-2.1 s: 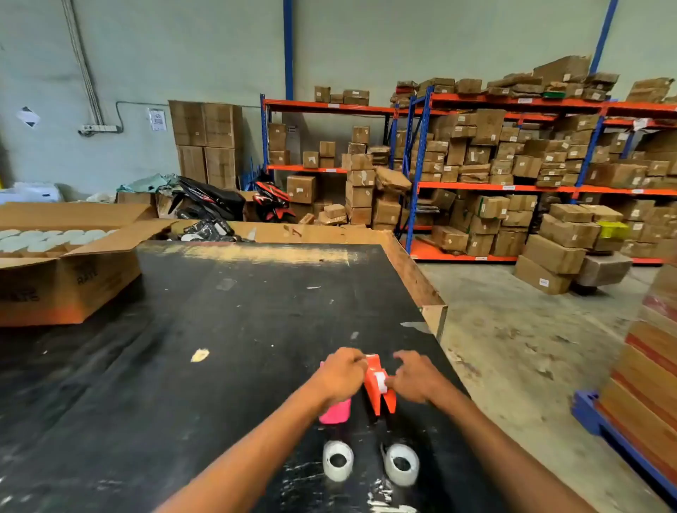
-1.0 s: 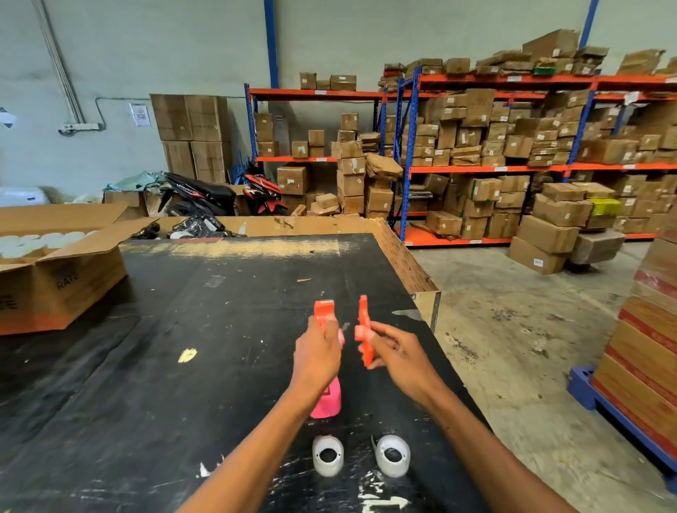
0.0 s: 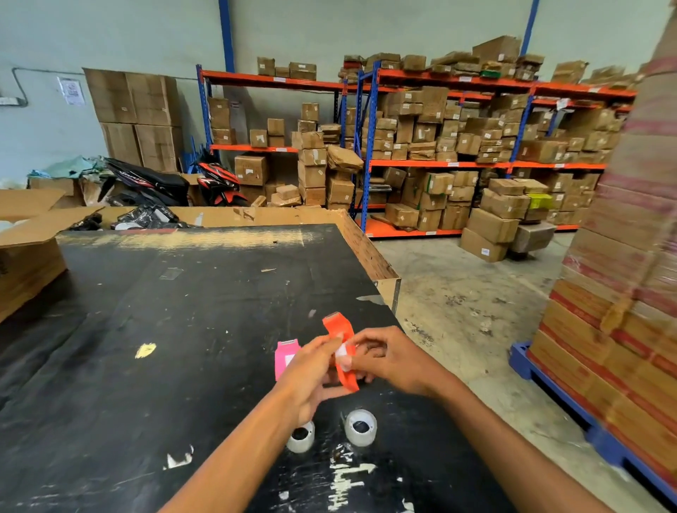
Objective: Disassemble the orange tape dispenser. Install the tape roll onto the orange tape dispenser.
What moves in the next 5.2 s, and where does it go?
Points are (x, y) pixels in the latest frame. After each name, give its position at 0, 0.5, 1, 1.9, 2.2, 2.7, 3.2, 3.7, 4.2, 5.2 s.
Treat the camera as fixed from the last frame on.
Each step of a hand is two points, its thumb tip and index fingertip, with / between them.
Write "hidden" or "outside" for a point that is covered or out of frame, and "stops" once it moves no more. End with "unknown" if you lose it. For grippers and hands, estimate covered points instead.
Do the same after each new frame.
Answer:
orange tape dispenser body: (342, 349) (356, 355) (316, 359) (297, 358) (293, 354) (274, 352) (267, 364) (268, 350) (262, 347) (250, 340)
orange dispenser side cover: (355, 355) (355, 359) (356, 363) (356, 363) (356, 363) (356, 363) (347, 350) (292, 338) (284, 339) (272, 345)
empty white tape core: (344, 355) (417, 423) stops
clear tape roll: (361, 427) (361, 427) (359, 417) (317, 362) (303, 360) (280, 360) (273, 371) (277, 360) (270, 353) (258, 346)
left hand: (346, 338)/(354, 344) (359, 335)/(366, 360) (317, 347)/(325, 358) (305, 347)/(309, 355) (293, 346)/(305, 353) (273, 341)/(291, 350) (269, 353)/(282, 364) (270, 340)/(286, 350) (262, 333)/(280, 345) (246, 328)/(271, 329)
right hand: (339, 362)/(341, 354) (409, 436)/(415, 415) (355, 420)/(359, 396) (320, 362)/(309, 349) (307, 362)/(302, 341) (301, 331)/(297, 338) (341, 361)/(355, 354) (296, 356)/(292, 334) (287, 355)/(281, 330) (273, 339)/(261, 333)

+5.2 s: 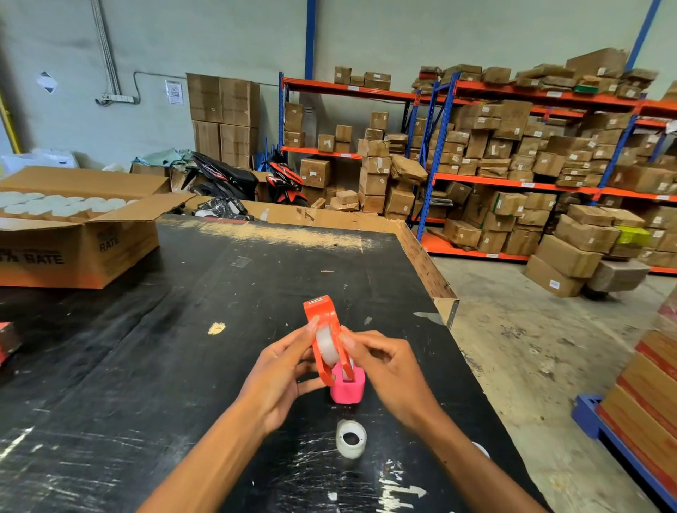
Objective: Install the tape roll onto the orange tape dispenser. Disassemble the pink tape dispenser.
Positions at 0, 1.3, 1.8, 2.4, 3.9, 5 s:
orange tape dispenser body: (322, 338) (325, 336) (336, 346) (346, 360) (411, 366) (393, 358)
orange dispenser side cover: (342, 347) (345, 347) (357, 350) (364, 363) (414, 378) (410, 376)
clear tape roll: (328, 345) (334, 345) (346, 355) (352, 372) (407, 373) (403, 371)
left hand: (320, 326)/(340, 331) (328, 322)/(334, 310) (340, 326)/(355, 326) (354, 366)/(355, 326) (399, 355)/(405, 370) (364, 398)/(349, 374)
right hand: (344, 341)/(332, 333) (330, 348)/(329, 328) (348, 298)/(346, 298) (356, 313)/(354, 316) (409, 355)/(401, 373) (342, 360)/(357, 363)

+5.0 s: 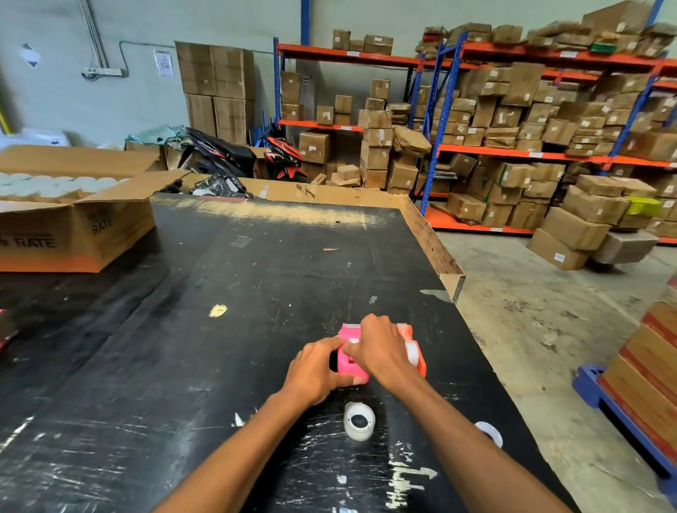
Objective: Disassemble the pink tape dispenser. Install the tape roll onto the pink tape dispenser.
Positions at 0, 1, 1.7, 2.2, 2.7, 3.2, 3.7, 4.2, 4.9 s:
empty white tape core: (353, 345) (365, 330) (403, 366) (415, 433) stops
clear tape roll: (359, 421) (359, 421) (359, 421) (359, 421) (340, 369) (334, 361) (337, 355) (337, 344) (357, 323)
small clear plastic spindle: hidden (358, 335) (362, 364) (326, 370) (314, 374) (322, 363) (325, 357) hidden hidden
left hand: (372, 381)/(356, 356) (350, 322)/(360, 344) (360, 357)/(369, 353) (325, 364)/(335, 358) (307, 374)/(316, 366) (324, 364)/(328, 352) (326, 358)/(337, 345) (320, 345)/(340, 344) (352, 323)/(345, 322)
right hand: (348, 342)/(364, 344) (364, 339)/(366, 334) (395, 378)/(412, 375) (385, 410)/(391, 416) (339, 379)/(339, 345) (332, 380)/(337, 323) (335, 371)/(343, 316) (336, 360)/(345, 317) (350, 333)/(350, 309)

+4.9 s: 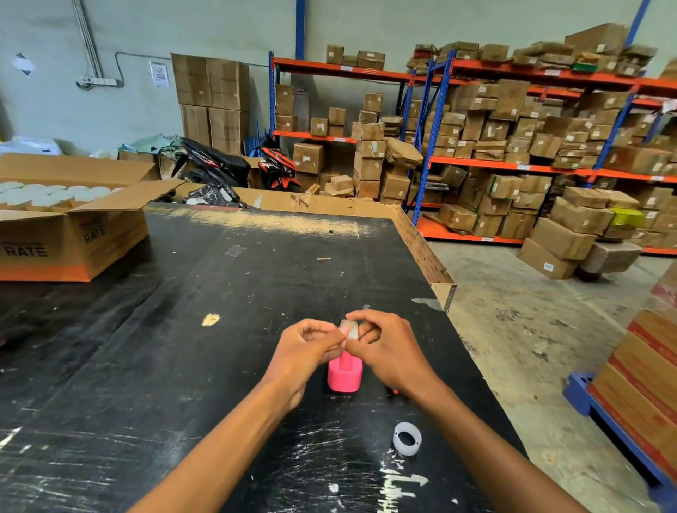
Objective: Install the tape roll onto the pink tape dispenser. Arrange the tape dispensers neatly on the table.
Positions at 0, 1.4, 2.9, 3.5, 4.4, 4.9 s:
clear tape roll: (349, 331) (347, 363) stops
left hand: (344, 331)/(338, 330) (349, 369)/(337, 345) (349, 368)/(343, 334) (347, 370)/(347, 343) (352, 359)/(339, 321) (435, 452)/(427, 399)
right hand: (342, 341)/(342, 317) (336, 353)/(344, 353) (342, 328)/(345, 332) (348, 333)/(345, 337) (364, 309)/(376, 322) (464, 437)/(465, 409)

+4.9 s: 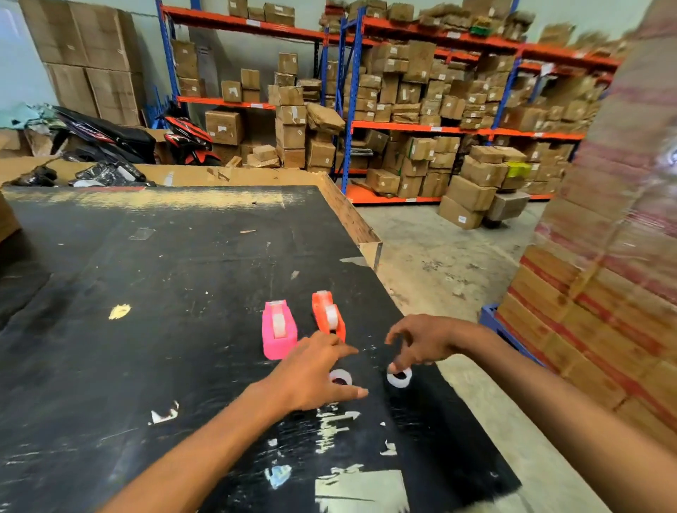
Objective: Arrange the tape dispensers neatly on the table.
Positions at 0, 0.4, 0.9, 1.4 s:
empty white tape core: (399, 376) (372, 373) (222, 348) (233, 342)
empty white tape core: (340, 379) (320, 380) (155, 355) (198, 345)
left hand: (365, 389)/(357, 345) (331, 383)/(323, 379) (167, 353)/(170, 348) (204, 350)/(210, 328)
right hand: (389, 370)/(390, 347) (364, 384)/(363, 364) (220, 363)/(215, 342) (236, 350)/(228, 326)

